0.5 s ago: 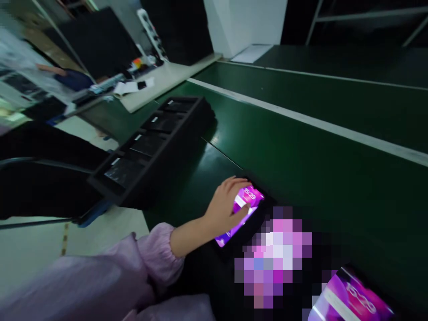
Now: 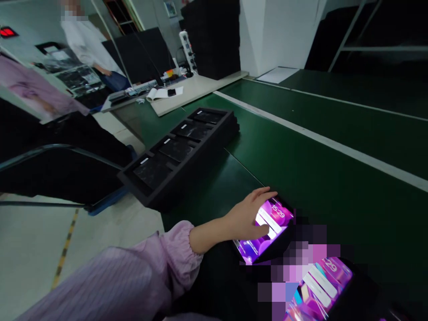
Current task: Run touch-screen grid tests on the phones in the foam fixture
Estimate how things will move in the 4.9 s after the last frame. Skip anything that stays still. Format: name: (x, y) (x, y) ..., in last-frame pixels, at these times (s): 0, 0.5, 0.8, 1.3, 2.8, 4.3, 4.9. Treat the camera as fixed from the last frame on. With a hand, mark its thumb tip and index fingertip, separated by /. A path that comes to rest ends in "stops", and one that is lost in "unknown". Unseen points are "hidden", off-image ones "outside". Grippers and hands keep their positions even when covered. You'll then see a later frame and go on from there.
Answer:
left hand: (270, 231)/(275, 193) (262, 207)/(264, 190) (268, 212)/(267, 196) (275, 212)/(274, 202) (242, 255)/(257, 206) (274, 246)/(265, 198) (273, 234)/(263, 197)

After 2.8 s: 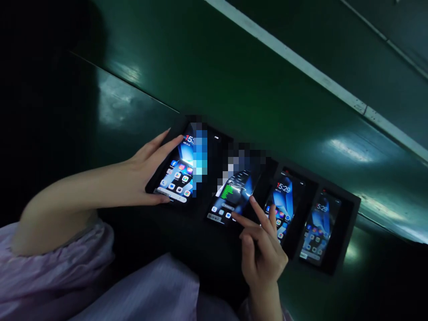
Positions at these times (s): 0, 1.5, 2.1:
left hand: (169, 198)/(170, 135) (193, 175)/(176, 119) (189, 162)/(173, 119)
right hand: (245, 227)/(237, 238) (231, 224)/(229, 222) (226, 223)/(229, 217)

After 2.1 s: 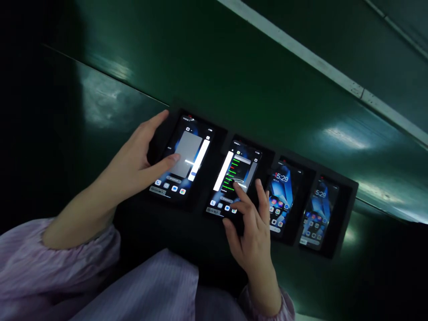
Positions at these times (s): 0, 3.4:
left hand: (181, 155)/(162, 111) (296, 237)/(289, 220)
right hand: (224, 214)/(227, 208) (331, 256)/(321, 252)

